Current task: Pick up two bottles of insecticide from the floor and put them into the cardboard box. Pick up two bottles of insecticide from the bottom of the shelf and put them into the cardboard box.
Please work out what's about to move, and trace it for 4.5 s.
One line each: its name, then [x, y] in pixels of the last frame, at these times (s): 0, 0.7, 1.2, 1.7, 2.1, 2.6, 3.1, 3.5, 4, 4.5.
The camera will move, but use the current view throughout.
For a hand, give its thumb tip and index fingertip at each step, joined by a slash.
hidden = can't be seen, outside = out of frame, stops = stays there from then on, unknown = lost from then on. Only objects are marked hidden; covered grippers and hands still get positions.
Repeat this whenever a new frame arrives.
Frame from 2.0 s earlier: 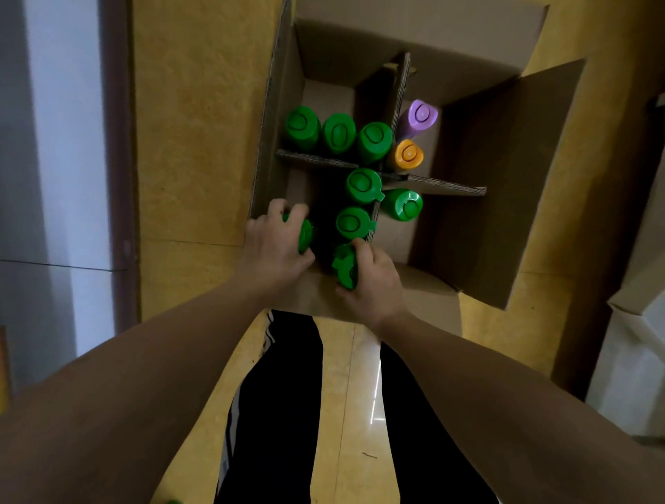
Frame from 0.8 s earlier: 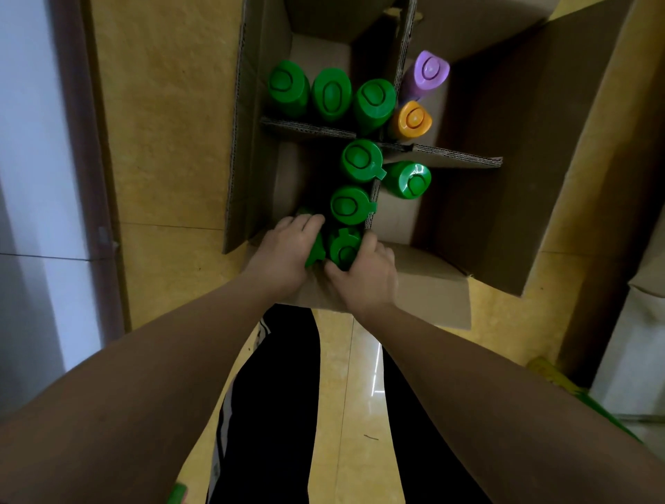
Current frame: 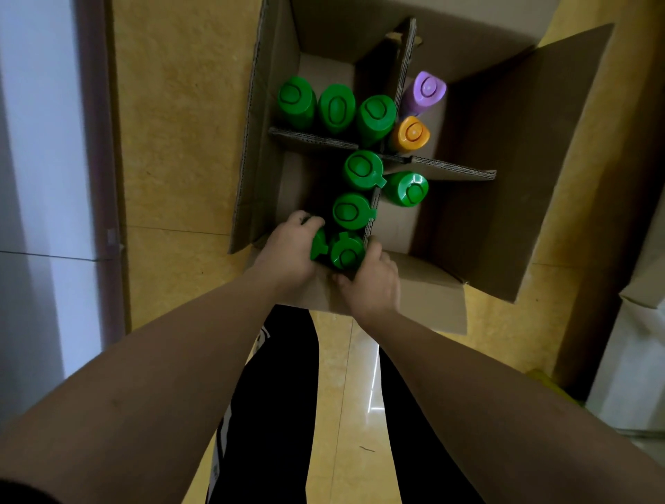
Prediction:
left hand: [314, 262]/[321, 215] [309, 268]/[315, 207] [328, 261]/[317, 177] unknown
right hand: [338, 274]/[370, 241] [336, 276]/[369, 243] [358, 259]/[396, 210] unknown

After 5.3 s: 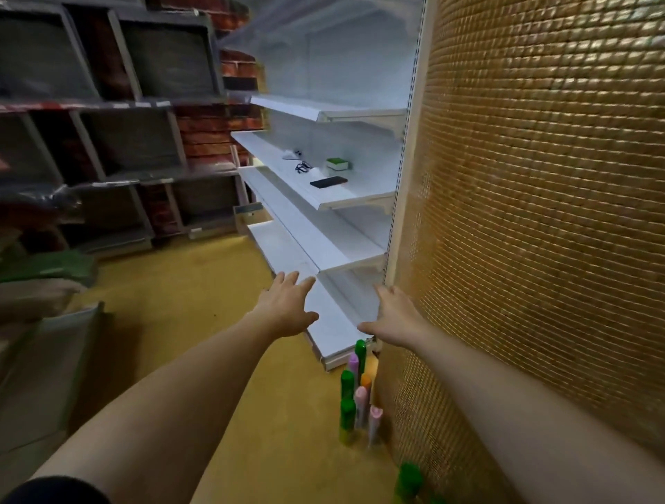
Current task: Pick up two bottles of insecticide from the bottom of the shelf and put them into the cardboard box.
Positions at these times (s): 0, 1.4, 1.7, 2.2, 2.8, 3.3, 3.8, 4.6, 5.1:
white spray can with purple cap: [353, 368] [353, 368] [353, 368] [354, 365] [340, 342] [343, 284] [309, 192] [487, 157] hidden
green and pink spray can: [361, 354] [361, 354] [361, 354] [361, 350] [359, 335] [360, 282] [346, 205] hidden hidden
left hand: [318, 312]/[311, 273] [333, 322]/[337, 310] [345, 347]/[346, 334] [355, 372]/[355, 360] [342, 348]/[341, 340] [343, 289]/[345, 279] [321, 187]/[324, 173] unknown
right hand: [354, 325]/[377, 281] [346, 323]/[363, 317] [355, 337]/[370, 328] [351, 350]/[365, 342] [351, 333]/[362, 328] [352, 277]/[367, 270] [343, 180]/[366, 176] unknown

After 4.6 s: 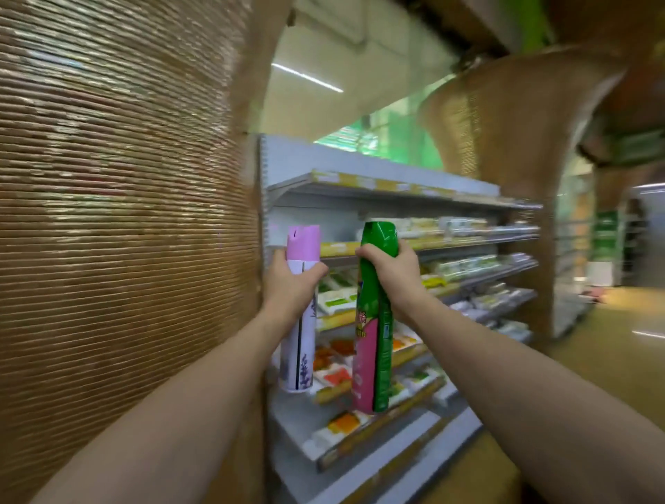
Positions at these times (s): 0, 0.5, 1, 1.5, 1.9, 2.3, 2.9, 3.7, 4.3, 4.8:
white spray can with purple cap: [300, 310] [476, 291] [519, 279] [561, 288] [583, 301] [593, 322] [584, 332] [571, 354] [603, 392] [627, 436]
green and pink spray can: [374, 316] [540, 308] [573, 288] [619, 291] [634, 310] [629, 332] [619, 344] [587, 355] [586, 380] [582, 414]
left hand: [325, 265]/[306, 258] [503, 256]/[483, 252] [543, 253]/[528, 248] [587, 264]/[571, 262] [602, 277]/[591, 281] [610, 303]/[603, 307] [596, 321]/[585, 323] [569, 349]/[555, 349] [601, 394]/[591, 396] [631, 439]/[626, 443]
right hand: [354, 250]/[369, 247] [511, 249]/[527, 249] [550, 242]/[566, 243] [595, 254]/[609, 255] [614, 276]/[628, 279] [612, 308]/[627, 309] [597, 329]/[612, 330] [578, 353]/[575, 346] [584, 386]/[569, 377] [585, 421]/[569, 412]

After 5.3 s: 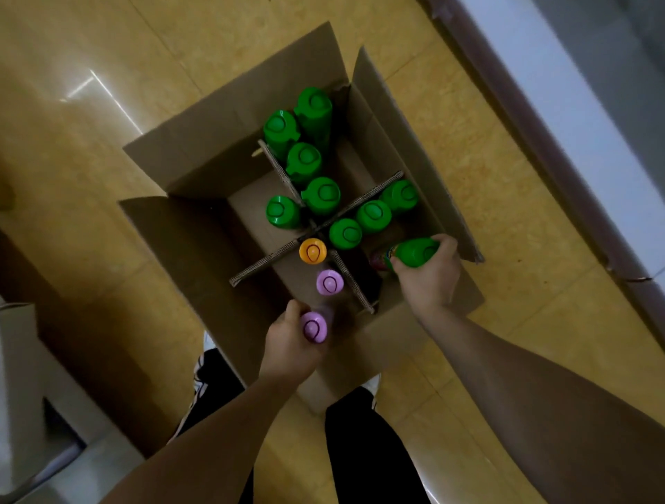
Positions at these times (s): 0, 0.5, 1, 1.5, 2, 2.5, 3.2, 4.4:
white spray can with purple cap: [315, 325] [337, 312] [346, 304] [348, 308] [348, 308] hidden hidden hidden
green and pink spray can: [407, 255] [378, 257] [362, 260] [362, 261] [372, 286] hidden hidden hidden
left hand: [328, 341]/[313, 321] [352, 326]/[330, 313] [364, 312]/[335, 293] [349, 327]/[314, 298] [263, 172]/[205, 118] unknown
right hand: [395, 259]/[431, 240] [359, 261]/[391, 248] [341, 263]/[373, 249] [340, 268]/[380, 243] [325, 146]/[394, 96] unknown

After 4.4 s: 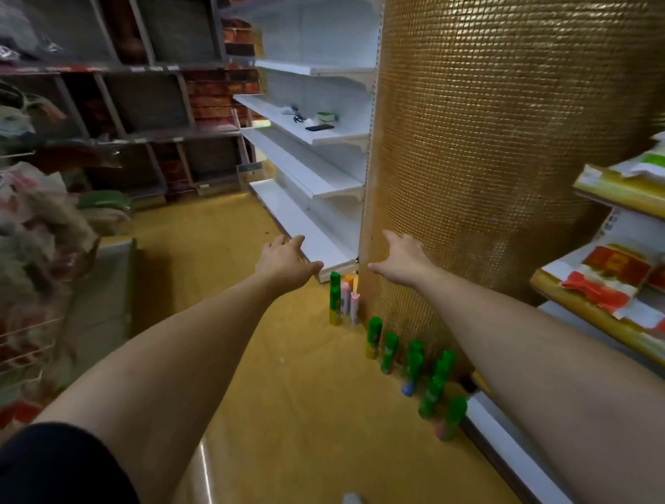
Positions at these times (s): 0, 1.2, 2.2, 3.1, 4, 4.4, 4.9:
green and yellow spray can: [335, 306] [335, 306] [340, 307] [322, 212] [396, 126] [533, 180] outside
white spray can with pink cap: [354, 308] [354, 308] [354, 307] [338, 222] [425, 142] [593, 215] hidden
left hand: [322, 260]/[300, 234] [323, 223]/[314, 221] [341, 295]/[333, 290] [320, 202]/[319, 192] [401, 94]/[408, 65] [562, 131]/[599, 76] unknown
right hand: [369, 265]/[385, 232] [342, 231]/[350, 227] [351, 303]/[354, 299] [337, 213]/[340, 210] [417, 105]/[460, 85] [588, 145]/outside unknown

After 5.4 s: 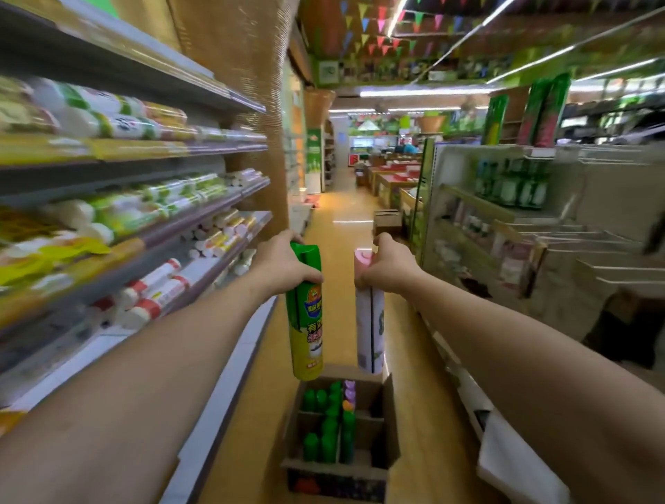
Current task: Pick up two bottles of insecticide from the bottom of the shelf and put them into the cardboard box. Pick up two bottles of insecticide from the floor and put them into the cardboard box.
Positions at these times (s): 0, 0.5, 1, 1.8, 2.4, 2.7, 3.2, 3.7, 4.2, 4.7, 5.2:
green and yellow spray can: [306, 312] [323, 306] [308, 328] [315, 393] [316, 418] [315, 425] stops
white spray can with pink cap: [369, 311] [366, 312] [351, 335] [361, 387] [363, 406] [363, 409] [364, 410] [360, 409] stops
left hand: [326, 277]/[305, 245] [335, 291]/[321, 273] [318, 326]/[311, 315] [322, 396]/[312, 386] [323, 419]/[312, 413] [322, 427]/[310, 422] [322, 423]/[315, 421] [318, 417]/[315, 421] [315, 400]/[309, 412] [317, 379]/[309, 381] [318, 318]/[307, 316]
right hand: [353, 282]/[372, 249] [357, 299]/[364, 272] [351, 328]/[355, 319] [360, 387]/[365, 380] [361, 408]/[366, 401] [361, 411]/[366, 403] [361, 413]/[366, 406] [355, 410]/[360, 407] [352, 408]/[358, 400] [344, 386]/[349, 380] [327, 329]/[332, 319]

